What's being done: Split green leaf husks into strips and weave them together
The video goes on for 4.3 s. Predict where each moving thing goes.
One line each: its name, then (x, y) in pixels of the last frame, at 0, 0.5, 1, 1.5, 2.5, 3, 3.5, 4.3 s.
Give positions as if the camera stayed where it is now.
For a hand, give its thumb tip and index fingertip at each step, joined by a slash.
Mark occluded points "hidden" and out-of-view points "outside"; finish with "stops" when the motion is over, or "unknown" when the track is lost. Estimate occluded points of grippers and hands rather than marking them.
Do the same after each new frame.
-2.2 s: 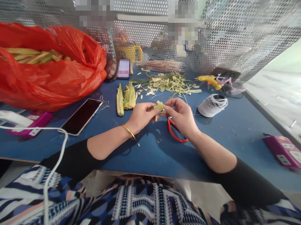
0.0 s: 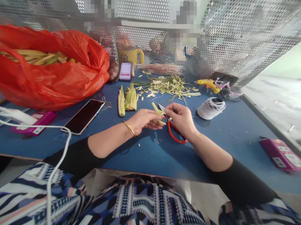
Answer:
woven green husk strips: (159, 113) (154, 106) (155, 107) (158, 94) (160, 95) (164, 96) (162, 95) (160, 94)
left hand: (167, 117)/(165, 119) (159, 104)/(161, 105) (162, 106)/(162, 107) (164, 92)/(165, 94) (170, 92)/(167, 97) (175, 101)/(173, 96) (172, 93)/(167, 93) (171, 92)/(165, 92)
right hand: (166, 109)/(167, 112) (154, 116)/(155, 119) (154, 115)/(156, 117) (159, 101)/(162, 103) (158, 102)/(162, 107) (163, 103)/(163, 108) (162, 104)/(166, 112) (169, 96)/(172, 99)

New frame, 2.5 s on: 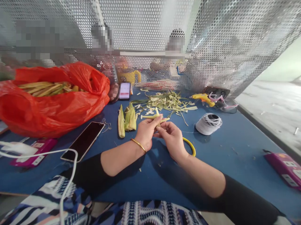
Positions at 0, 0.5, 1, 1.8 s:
left hand: (166, 115)/(164, 118) (171, 124)/(169, 117) (168, 116)/(164, 114) (167, 116)/(162, 114)
right hand: (156, 126)/(160, 129) (161, 125)/(161, 129) (159, 126)/(164, 134) (166, 119)/(169, 120)

